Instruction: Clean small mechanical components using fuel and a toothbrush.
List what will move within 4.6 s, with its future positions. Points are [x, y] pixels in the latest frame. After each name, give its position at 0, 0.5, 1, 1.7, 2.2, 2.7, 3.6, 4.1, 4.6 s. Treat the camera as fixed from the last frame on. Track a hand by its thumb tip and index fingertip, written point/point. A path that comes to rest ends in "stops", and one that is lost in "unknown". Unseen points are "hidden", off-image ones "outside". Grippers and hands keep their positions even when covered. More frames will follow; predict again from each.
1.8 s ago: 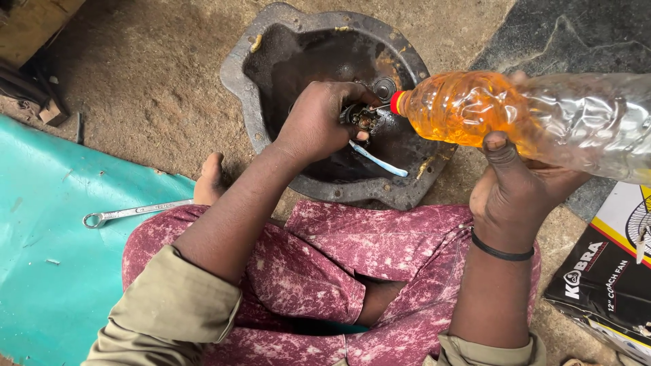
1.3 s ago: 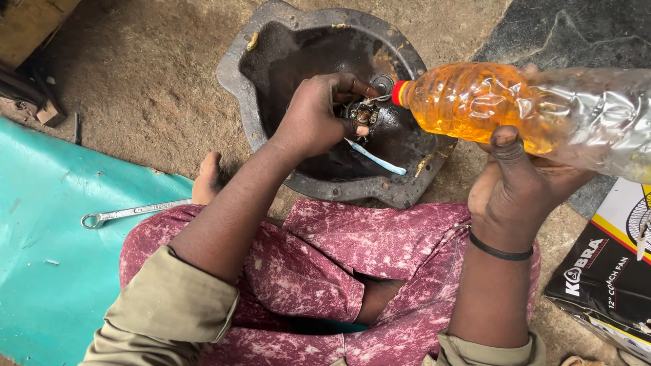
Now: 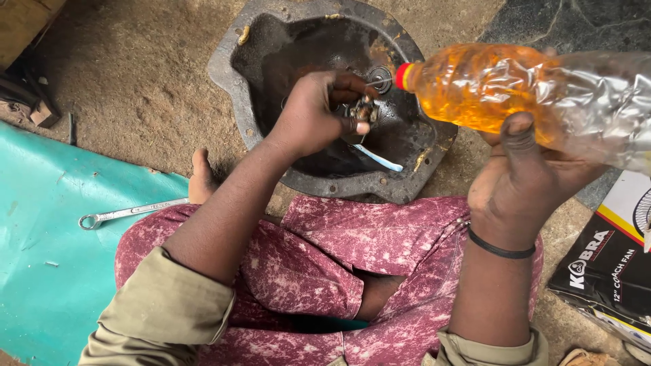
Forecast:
plastic fuel bottle with red cap: [537, 99] [531, 102] [539, 101] [538, 109] [539, 114] [530, 121] [540, 112] [529, 124] [513, 110]
cylindrical metal solenoid: [364, 111] [352, 105] [344, 100] [343, 95] [342, 94] [349, 102] [351, 96] [354, 100] [340, 95]
left hand: [369, 133]/[373, 94] [354, 84]/[347, 64] [330, 69]/[329, 82] [326, 66]/[327, 85] [324, 67]/[326, 85] [331, 78]/[334, 94] [327, 94]/[346, 104] [330, 96]/[352, 108] [326, 66]/[326, 71]
right hand: [513, 121]/[611, 97] [511, 124]/[605, 98] [531, 123]/[622, 104] [507, 135]/[618, 103] [497, 146]/[609, 102] [492, 155]/[620, 111] [515, 145]/[614, 109] [525, 139]/[600, 103] [554, 103]/[515, 96]

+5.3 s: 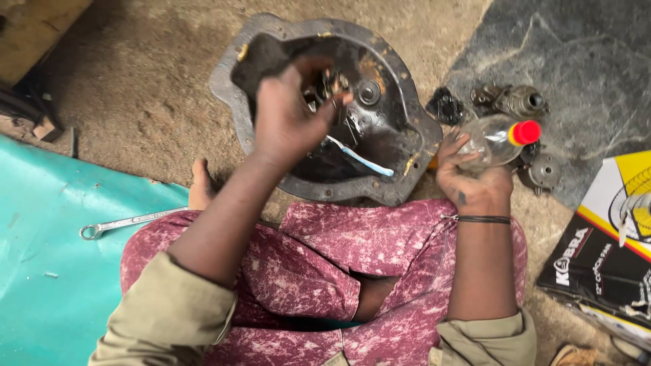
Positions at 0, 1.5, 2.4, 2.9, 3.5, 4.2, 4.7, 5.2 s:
plastic fuel bottle with red cap: [486, 142] [484, 161] stops
cylindrical metal solenoid: [328, 89] [468, 67] [463, 54] stops
white and blue toothbrush: [359, 159] [359, 159] [353, 162] [344, 155] [356, 153] [353, 154] [353, 154] [362, 134]
metal fork lever with teal pivot: [309, 143] [309, 143] [309, 143] [309, 143] [315, 121] [325, 101] stops
left hand: [349, 95]/[330, 61] [484, 51]/[471, 48] [233, 104]/[234, 82] [283, 122]/[294, 122] [310, 117]/[306, 112] [314, 100]/[314, 101] [309, 102]/[314, 90] [312, 105]/[319, 96]
right hand: [493, 132]/[459, 129] [339, 179]/[320, 185] [391, 144]/[381, 153] [346, 168]/[353, 150] [362, 160]/[366, 155] [362, 166]/[359, 155] [356, 161]/[357, 156] [363, 157]/[363, 135]

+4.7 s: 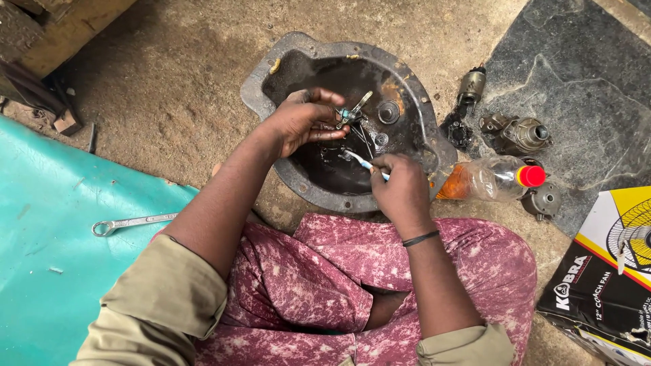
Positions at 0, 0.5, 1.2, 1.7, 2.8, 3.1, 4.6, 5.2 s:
white and blue toothbrush: [368, 166] [381, 147] [365, 144] [364, 144] [364, 149] [380, 166] [386, 155] [388, 128]
metal fork lever with teal pivot: [347, 115] [347, 115] [347, 119] [349, 113] [348, 113] [335, 100] [345, 111] [360, 118]
left hand: [336, 115]/[341, 104] [337, 118]/[343, 111] [347, 116]/[346, 114] [345, 113]/[346, 109] [344, 111]/[344, 104] [333, 106]/[334, 92] [350, 126]/[344, 98] [356, 128]/[360, 116]
right hand: [373, 172]/[374, 167] [384, 168]/[385, 148] [370, 167]/[370, 140] [366, 167]/[365, 141] [364, 170]/[366, 142] [385, 177]/[386, 166] [391, 169]/[393, 162] [391, 150]/[395, 145]

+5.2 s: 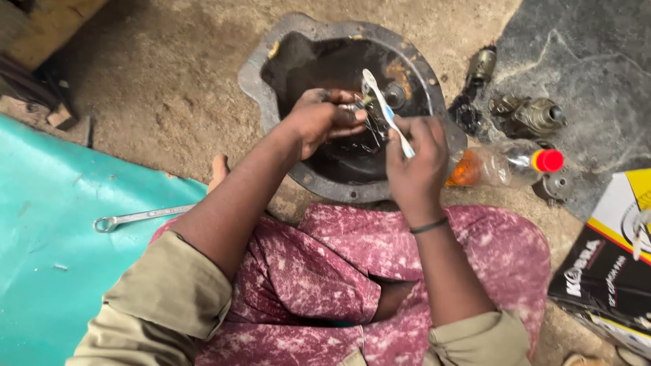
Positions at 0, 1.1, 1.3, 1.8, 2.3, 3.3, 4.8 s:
white and blue toothbrush: [388, 113] [377, 155] [362, 163] [378, 121] [360, 131] [377, 131] [375, 122]
metal fork lever with teal pivot: [358, 104] [336, 95] [332, 96] [345, 100] [337, 97] [356, 106] [346, 92]
left hand: [354, 114]/[358, 102] [339, 106]/[333, 80] [336, 105]/[334, 80] [344, 112]/[339, 71] [346, 113]/[342, 81] [359, 123]/[355, 81] [348, 105]/[346, 80]
right hand: [391, 137]/[395, 131] [386, 161]/[388, 157] [371, 167]/[374, 165] [379, 143]/[382, 136] [373, 149]/[377, 148] [381, 157]/[384, 150] [381, 142]/[385, 141]

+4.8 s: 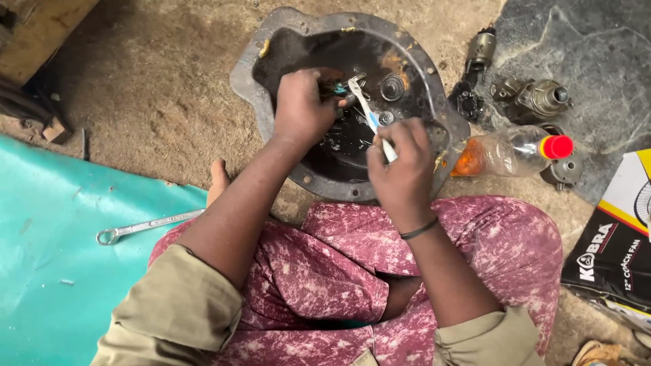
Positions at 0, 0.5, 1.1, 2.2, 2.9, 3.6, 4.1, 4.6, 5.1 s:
white and blue toothbrush: [371, 119] [386, 116] [378, 151] [371, 112] [366, 110] [374, 115] [367, 151] [386, 126] [393, 110]
metal fork lever with teal pivot: [341, 88] [343, 96] [332, 78] [329, 82] [331, 82] [336, 82] [323, 73] [324, 81] [333, 88]
left hand: [343, 102]/[340, 76] [345, 107]/[344, 84] [337, 76]/[331, 71] [328, 77]/[331, 88] [332, 77]/[333, 86] [331, 77]/[331, 86] [316, 62]/[320, 72] [317, 67]/[320, 80] [326, 78]/[332, 87]
right hand: [379, 139]/[383, 138] [391, 138]/[394, 136] [385, 153]/[386, 153] [382, 130]/[381, 109] [378, 142]/[374, 115] [376, 138]/[377, 115] [378, 157]/[372, 143] [392, 138]/[396, 134] [407, 118]/[413, 116]

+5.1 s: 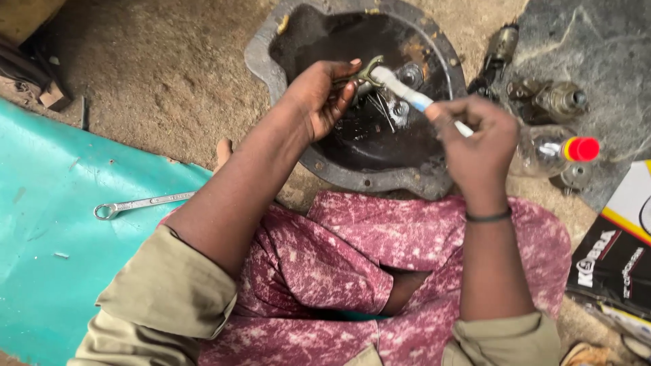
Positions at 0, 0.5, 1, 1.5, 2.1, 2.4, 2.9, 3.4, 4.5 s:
white and blue toothbrush: [420, 103] [380, 149] [398, 98] [408, 102] [386, 146] [413, 114] [408, 102] [436, 104] [391, 114]
metal fork lever with teal pivot: [357, 75] [351, 66] [361, 83] [363, 85] [348, 51] [343, 58] [344, 55] [349, 56] [350, 67]
left hand: [350, 65]/[356, 75] [346, 55]/[355, 64] [358, 67]/[364, 77] [359, 70]/[365, 79] [356, 58]/[351, 46] [351, 65]/[352, 49] [352, 62]/[354, 47] [357, 63]/[360, 48] [350, 73]/[358, 63]
right hand: [434, 112]/[440, 110] [389, 150]/[395, 151] [407, 115]/[407, 120] [428, 108]/[428, 112] [394, 149]/[393, 148] [423, 125]/[419, 114] [428, 108]/[428, 99] [448, 111]/[447, 104] [401, 128]/[398, 121]

